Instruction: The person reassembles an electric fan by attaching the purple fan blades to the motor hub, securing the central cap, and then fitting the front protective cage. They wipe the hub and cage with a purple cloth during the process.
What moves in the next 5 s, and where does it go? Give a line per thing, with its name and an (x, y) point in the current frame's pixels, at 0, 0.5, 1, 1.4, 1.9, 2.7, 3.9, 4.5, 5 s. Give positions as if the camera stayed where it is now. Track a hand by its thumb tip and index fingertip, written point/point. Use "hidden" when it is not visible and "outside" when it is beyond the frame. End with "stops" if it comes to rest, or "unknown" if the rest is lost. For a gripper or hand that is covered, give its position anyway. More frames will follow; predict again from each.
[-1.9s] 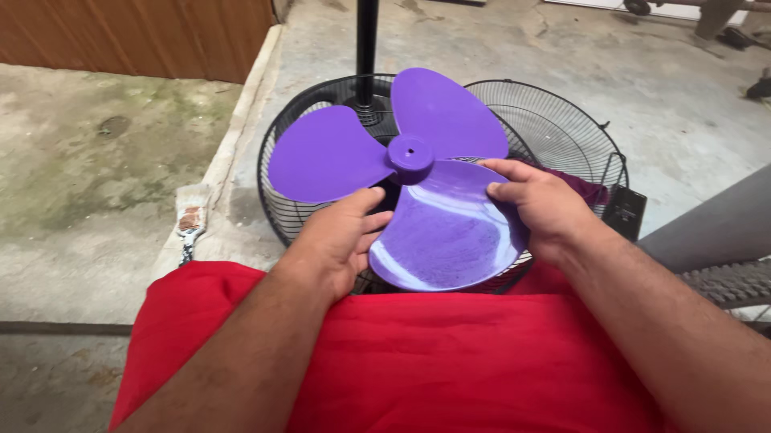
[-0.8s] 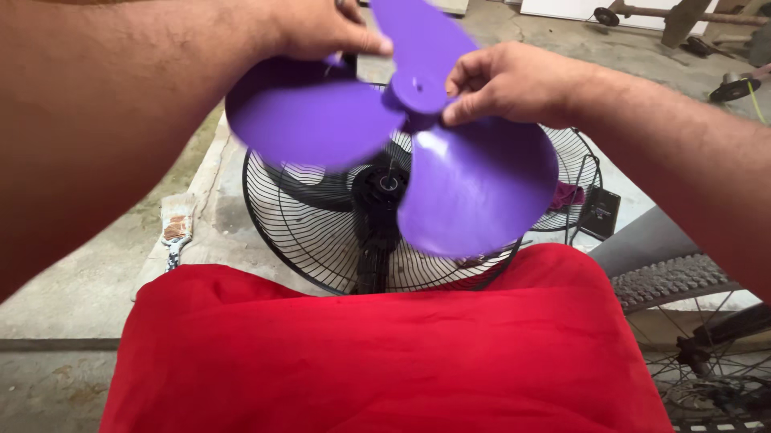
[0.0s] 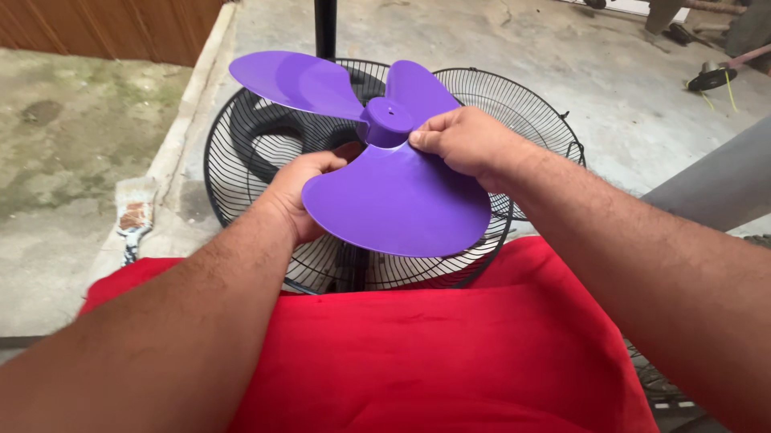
purple three-blade fan propeller: (388, 120) (379, 147) (443, 94) (382, 134) (372, 142) (370, 140) (374, 153) (371, 140) (339, 86)
left hand: (348, 157)/(366, 163) (362, 160)/(375, 159) (375, 157)/(378, 148) (247, 96)/(262, 102) (350, 116)/(331, 88) (359, 164)/(354, 112) (359, 178)/(360, 135) (365, 165)/(358, 111) (325, 97)/(313, 79)
right hand: (411, 137)/(409, 155) (404, 162)/(402, 176) (462, 106)/(462, 128) (408, 148)/(407, 163) (393, 153)/(394, 162) (395, 153)/(395, 163) (398, 167)/(398, 176) (393, 151)/(396, 162) (465, 120)/(448, 143)

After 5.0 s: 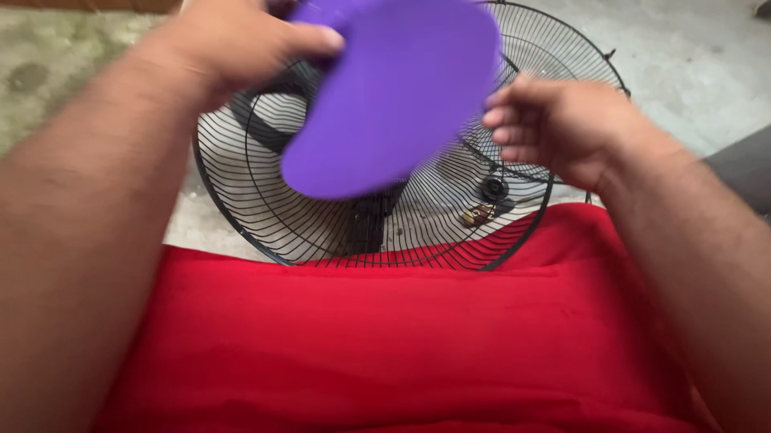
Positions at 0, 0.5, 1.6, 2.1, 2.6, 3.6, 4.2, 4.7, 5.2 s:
purple three-blade fan propeller: (343, 30) outside (414, 91) (420, 82) (419, 84) (411, 87) (393, 106) (388, 109) (373, 107)
left hand: (327, 46)/(311, 22) outside (405, 109)/(403, 66) (403, 107)/(410, 55) (404, 108)/(413, 57) (411, 112)/(392, 57) (400, 139)/(377, 91) (390, 134)/(379, 93) (381, 103)/(364, 101)
right hand: (504, 67)/(480, 97) (413, 123)/(395, 109) (407, 114)/(380, 119) (409, 96)/(382, 100) (409, 98)/(381, 101) (513, 82)/(493, 81) (403, 130)/(389, 81) (403, 132)/(392, 89) (552, 56)/(541, 47)

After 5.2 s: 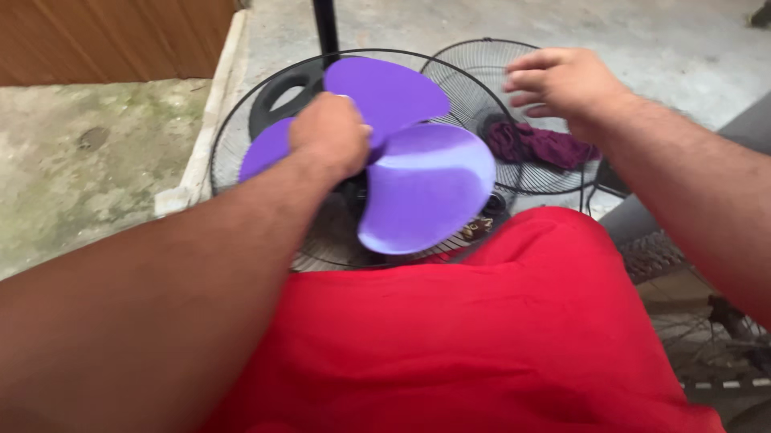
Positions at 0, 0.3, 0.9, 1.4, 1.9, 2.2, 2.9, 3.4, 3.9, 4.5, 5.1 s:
purple three-blade fan propeller: (363, 135) (360, 136) (368, 137) (368, 134) (375, 141) (362, 161) stops
round black hub cap: (494, 204) (494, 204) (498, 201) (501, 199) (487, 86) (392, 107) (359, 101) hidden hidden hidden hidden
dark purple cloth: (540, 144) (540, 144) (540, 144) (540, 144) (540, 144) (539, 140) (539, 131) (430, 63) (393, 152) (416, 118) (422, 115)
left hand: (369, 131)/(356, 131) (363, 129)/(347, 131) (369, 128)/(352, 132) (359, 136)/(354, 120) (355, 137)/(344, 141) (388, 88)/(394, 107) (359, 81)/(362, 83) (387, 62)/(423, 65) (364, 93)/(388, 100) (411, 108)/(419, 116) (407, 83)/(421, 106)
right hand: (516, 79)/(508, 72) (506, 187)/(500, 185) (509, 201)/(505, 196) (516, 201)/(513, 199) (496, 72)/(481, 67) (428, 73)/(428, 72) (550, 112)/(549, 111) (382, 105)/(377, 58) (384, 124)/(371, 98) (422, 79)/(434, 63) (416, 70)/(423, 75)

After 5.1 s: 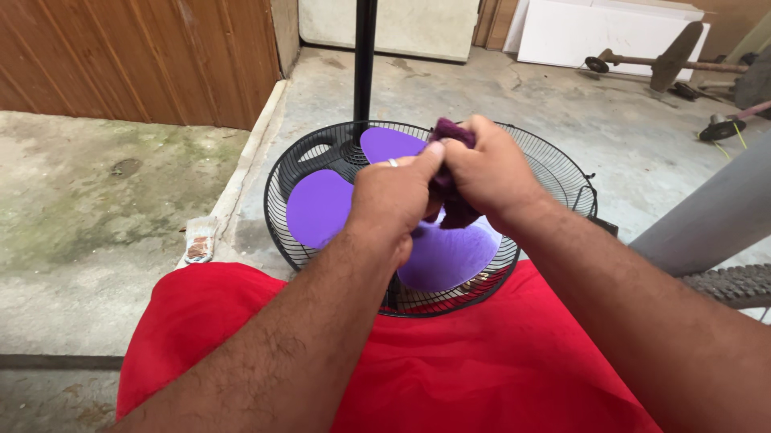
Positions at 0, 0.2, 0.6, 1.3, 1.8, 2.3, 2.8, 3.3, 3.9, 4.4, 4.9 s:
round black hub cap: hidden (446, 175) (438, 164) (454, 162) (449, 143) (456, 167) (457, 179) (439, 179) (450, 176) (460, 174) (460, 169)
dark purple cloth: (449, 172) (458, 200) (464, 178) (459, 213) (463, 192) (467, 201) (472, 214) (463, 206) (469, 194) (479, 214) (470, 214)
left hand: (440, 150)/(447, 167) (435, 155)/(441, 164) (430, 142)/(445, 153) (436, 148)/(448, 155) (430, 130)/(445, 139) (449, 147)/(446, 150) (452, 169)/(440, 159) (428, 162)/(436, 161) (444, 170)/(451, 156) (472, 189)/(453, 155) (458, 170)/(458, 154)
right hand: (444, 143)/(448, 147) (467, 137)/(458, 142) (461, 136)/(442, 147) (472, 130)/(456, 149) (473, 113)/(451, 136) (467, 128)/(449, 145) (479, 141)/(458, 157) (468, 154)/(451, 155) (468, 137)/(458, 153) (483, 141)/(465, 150) (480, 149)/(463, 155)

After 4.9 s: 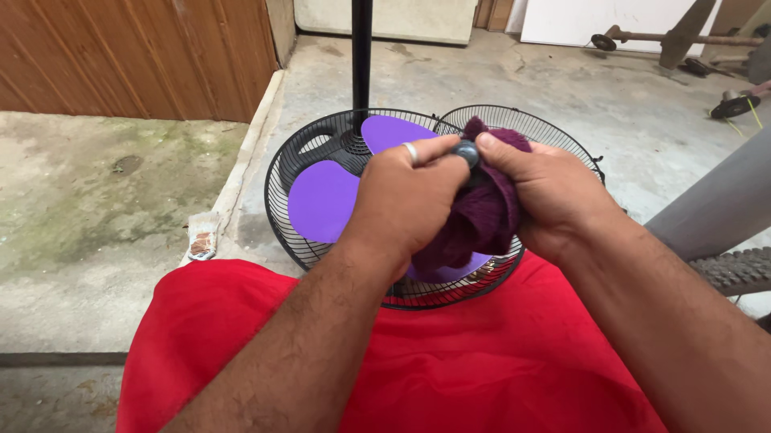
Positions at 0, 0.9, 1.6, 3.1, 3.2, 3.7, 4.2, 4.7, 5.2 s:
round black hub cap: (465, 158) (425, 168) (399, 170) (416, 134) (414, 134) (431, 151) (390, 130) (442, 141) hidden
dark purple cloth: (477, 204) (454, 221) (452, 215) (448, 198) (451, 203) (456, 213) (501, 189) (506, 153) (473, 166)
left hand: (464, 158)/(463, 141) (412, 154)/(426, 182) (395, 154)/(396, 185) (408, 123)/(424, 141) (402, 123)/(420, 141) (418, 138)/(431, 154) (368, 118)/(401, 136) (426, 123)/(449, 143) (433, 125)/(452, 140)
right hand: (486, 135)/(468, 143) (444, 137)/(433, 152) (453, 139)/(439, 153) (435, 139)/(433, 137) (440, 147)/(440, 146) (441, 136)/(443, 136) (500, 127)/(492, 117) (488, 111)/(489, 98) (449, 113)/(438, 101)

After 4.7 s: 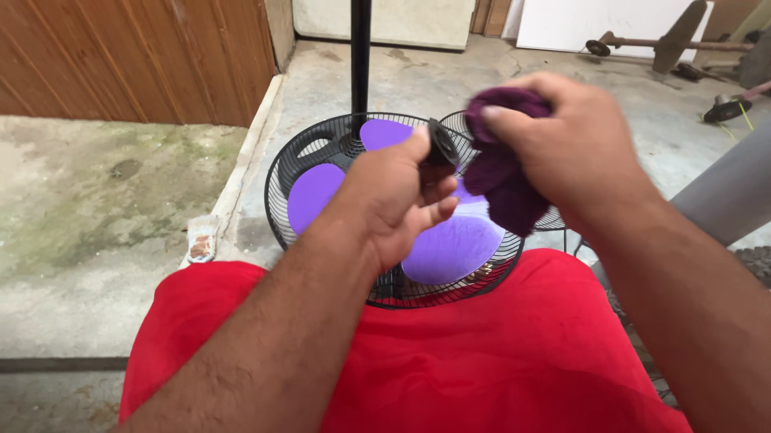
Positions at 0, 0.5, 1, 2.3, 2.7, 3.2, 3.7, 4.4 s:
round black hub cap: (441, 144) hidden hidden (473, 131) (462, 143) (468, 131) (440, 142) hidden
dark purple cloth: (504, 156) (472, 169) (471, 175) (519, 177) (503, 177) (505, 177) (487, 173) (468, 193)
left hand: (425, 126)/(447, 146) (432, 129)/(450, 144) (432, 117)/(444, 128) (455, 124)/(465, 133) (456, 138)/(452, 145) (455, 122)/(455, 132) (434, 126)/(450, 135) (437, 135)/(451, 136)
right hand: (486, 115)/(487, 103) (448, 117)/(437, 105) (450, 129)/(445, 119) (500, 106)/(500, 97) (480, 124)/(477, 113) (500, 104)/(495, 96) (477, 100)/(477, 93) (453, 131)/(464, 125)

